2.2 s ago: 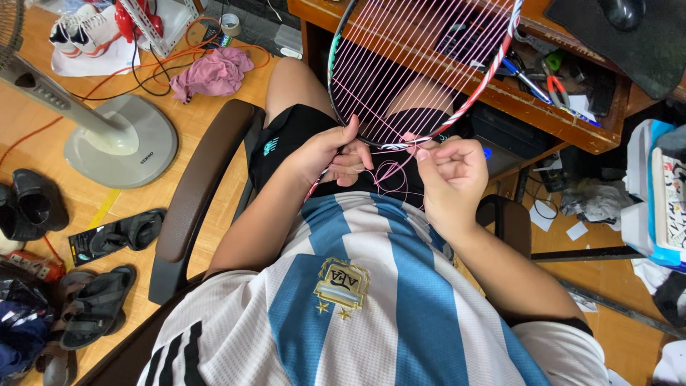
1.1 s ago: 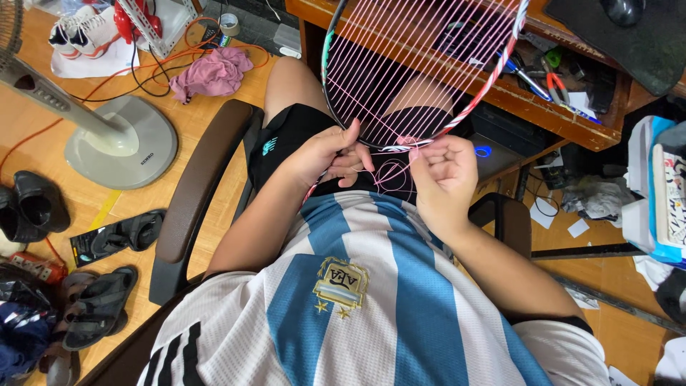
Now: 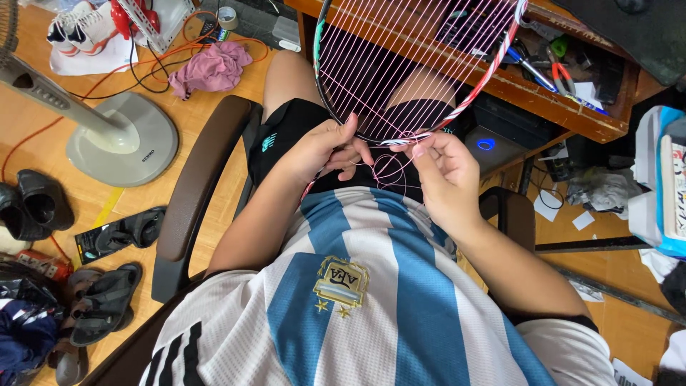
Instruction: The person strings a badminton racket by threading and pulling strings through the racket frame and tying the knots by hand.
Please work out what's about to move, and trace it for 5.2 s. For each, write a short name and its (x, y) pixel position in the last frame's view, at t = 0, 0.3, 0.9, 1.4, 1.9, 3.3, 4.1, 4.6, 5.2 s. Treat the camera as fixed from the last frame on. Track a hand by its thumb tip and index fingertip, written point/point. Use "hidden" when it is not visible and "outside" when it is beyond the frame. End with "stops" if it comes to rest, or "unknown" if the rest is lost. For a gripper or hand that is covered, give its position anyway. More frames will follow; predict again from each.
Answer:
left hand: (351, 112)/(366, 162) (350, 114)/(366, 162) (352, 118)/(345, 164) (350, 120)/(344, 167) (346, 118)/(361, 165) (353, 122)/(338, 166) (356, 122)/(350, 167) (354, 120)/(355, 167) (353, 122)/(346, 168)

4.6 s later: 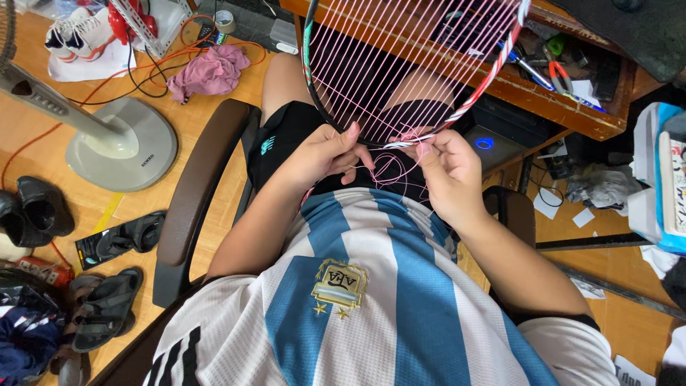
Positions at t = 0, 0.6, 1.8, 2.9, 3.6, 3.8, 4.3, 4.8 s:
badminton racket: (412, 58) (410, 58) (396, 53) (405, 53) (417, 56) (420, 60) (424, 64) (425, 65)
left hand: (351, 121)/(354, 168) (351, 123)/(345, 169) (343, 120)/(347, 167) (354, 121)/(359, 169) (354, 125)/(359, 172) (357, 124)/(339, 169) (358, 131)/(337, 172) (363, 135)/(366, 172)

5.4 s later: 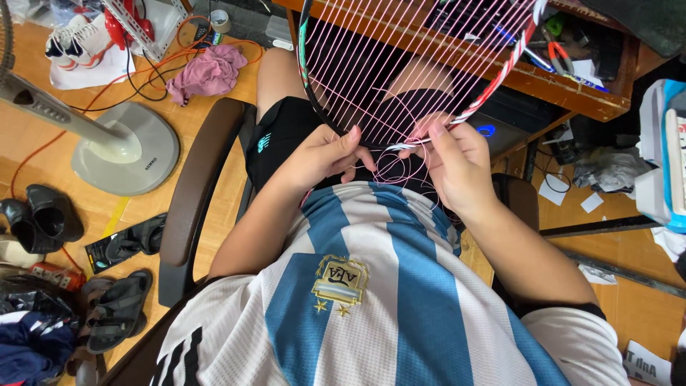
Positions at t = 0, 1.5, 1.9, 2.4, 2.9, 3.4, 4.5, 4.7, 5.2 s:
badminton racket: (417, 59) (417, 61) (422, 59) (426, 57) (402, 55) (409, 61) (419, 63) stops
loose pink racket string: (394, 165) (393, 167) (393, 168) (396, 167) (394, 168) (392, 177) (394, 182) stops
left hand: (353, 126)/(342, 169) (353, 128)/(347, 172) (356, 132)/(344, 170) (362, 140)/(375, 172) (347, 141)/(354, 176) (340, 152)/(349, 186) (345, 152)/(350, 189) (343, 149)/(349, 186) (343, 148)/(327, 181)
right hand: (437, 126)/(424, 131) (420, 137)/(413, 130) (416, 139)/(413, 138) (434, 122)/(431, 120) (446, 87)/(442, 89) (439, 103)/(440, 102) (440, 102)/(442, 97) (439, 106)/(436, 105) (430, 120)/(431, 110)

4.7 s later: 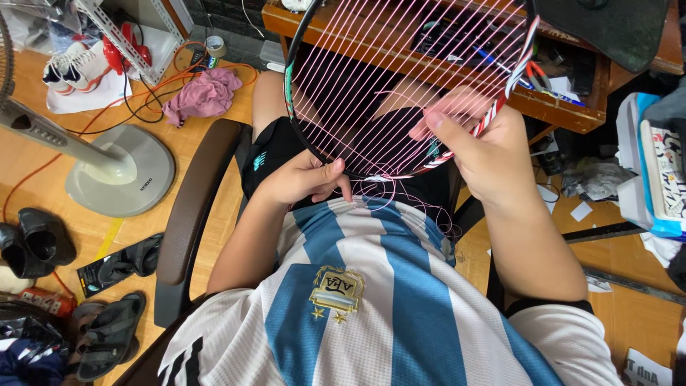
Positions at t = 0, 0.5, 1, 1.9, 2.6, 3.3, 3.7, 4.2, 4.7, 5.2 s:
badminton racket: (409, 78) (412, 80) (415, 80) (418, 91) (420, 91) (420, 98) (421, 102) (421, 102) (421, 103) (425, 108)
loose pink racket string: (391, 191) (391, 192) (390, 191) (397, 197) (398, 198) stops
left hand: (342, 161)/(348, 196) (341, 160)/(326, 192) (346, 161)/(334, 190) (353, 175)/(351, 189) (352, 177)/(347, 199) (348, 174)/(343, 201) (353, 179)/(344, 204) (354, 179)/(346, 198) (353, 178)/(346, 199) (357, 179)/(353, 196)
right hand: (432, 119)/(429, 117) (424, 132)/(424, 123) (438, 127)/(433, 138) (477, 97)/(482, 101) (482, 100)/(479, 103) (479, 114)/(475, 117) (485, 101)/(488, 108) (476, 95)/(479, 96) (476, 104)/(476, 106) (486, 103)/(485, 107)

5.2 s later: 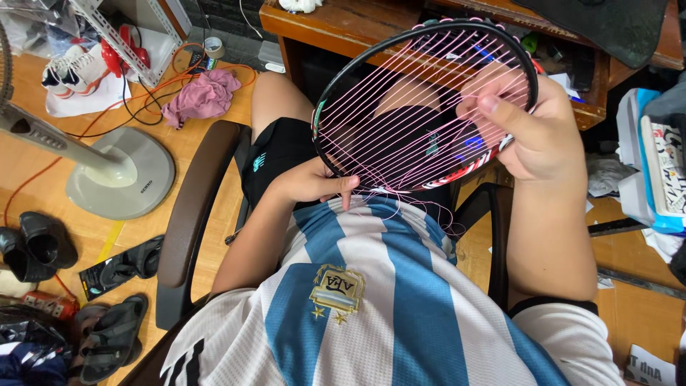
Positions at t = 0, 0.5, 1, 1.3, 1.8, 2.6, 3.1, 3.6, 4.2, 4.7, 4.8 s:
badminton racket: (424, 107) (427, 111) (426, 113) (417, 118) (403, 131) (402, 131) (402, 126) (403, 128) (404, 129) (397, 128) (395, 129)
left hand: (356, 179)/(352, 196) (359, 182)/(358, 193) (360, 183)/(351, 202) (353, 185)/(337, 213) (345, 186)/(318, 204) (341, 183)/(313, 203) (352, 192)/(334, 199) (356, 194)/(341, 199) (358, 196)/(337, 202) (350, 187)/(324, 203) (348, 184)/(317, 202)
right hand: (486, 102)/(484, 106) (478, 95)/(485, 97) (478, 99)/(480, 97) (471, 105)/(470, 94) (447, 124)/(445, 109) (451, 126)/(448, 120) (444, 107)/(443, 98) (442, 106)/(445, 98) (442, 105)/(446, 99) (434, 105)/(435, 95) (434, 105)/(433, 91)

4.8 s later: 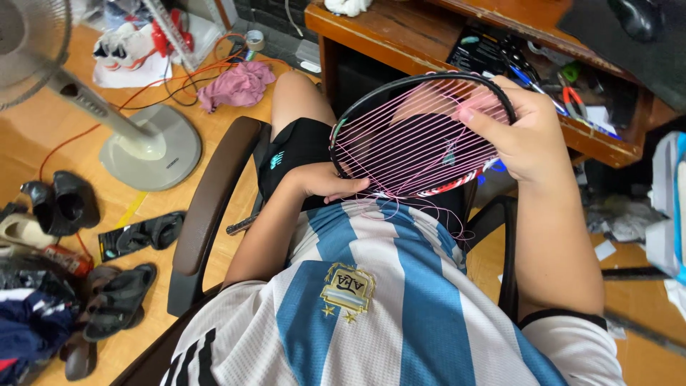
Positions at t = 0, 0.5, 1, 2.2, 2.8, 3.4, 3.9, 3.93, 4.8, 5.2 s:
badminton racket: (422, 135) (406, 137) (357, 129) (352, 116) (355, 115) (352, 120) (356, 121) (356, 120) (363, 125) (366, 127)
loose pink racket string: (411, 205) (406, 201) (371, 196) (371, 178) (373, 177) (382, 182) (387, 183) (388, 183) (394, 186) (394, 188)
left hand: (369, 184)/(336, 198) (356, 183)/(329, 202) (323, 187)/(302, 213) (332, 183)/(314, 214) (337, 187)/(327, 207) (338, 194)/(332, 208) (344, 196)/(340, 198) (344, 196)/(340, 197) (341, 195)/(338, 211) (341, 198)/(338, 211)
right hand: (465, 116)/(465, 102) (447, 117)/(445, 113) (389, 104)/(385, 97) (372, 73)/(365, 69) (375, 70)/(368, 70) (370, 77)/(365, 71) (369, 77)/(370, 70) (369, 77)/(370, 70) (384, 87)/(377, 82) (389, 81)/(384, 82)

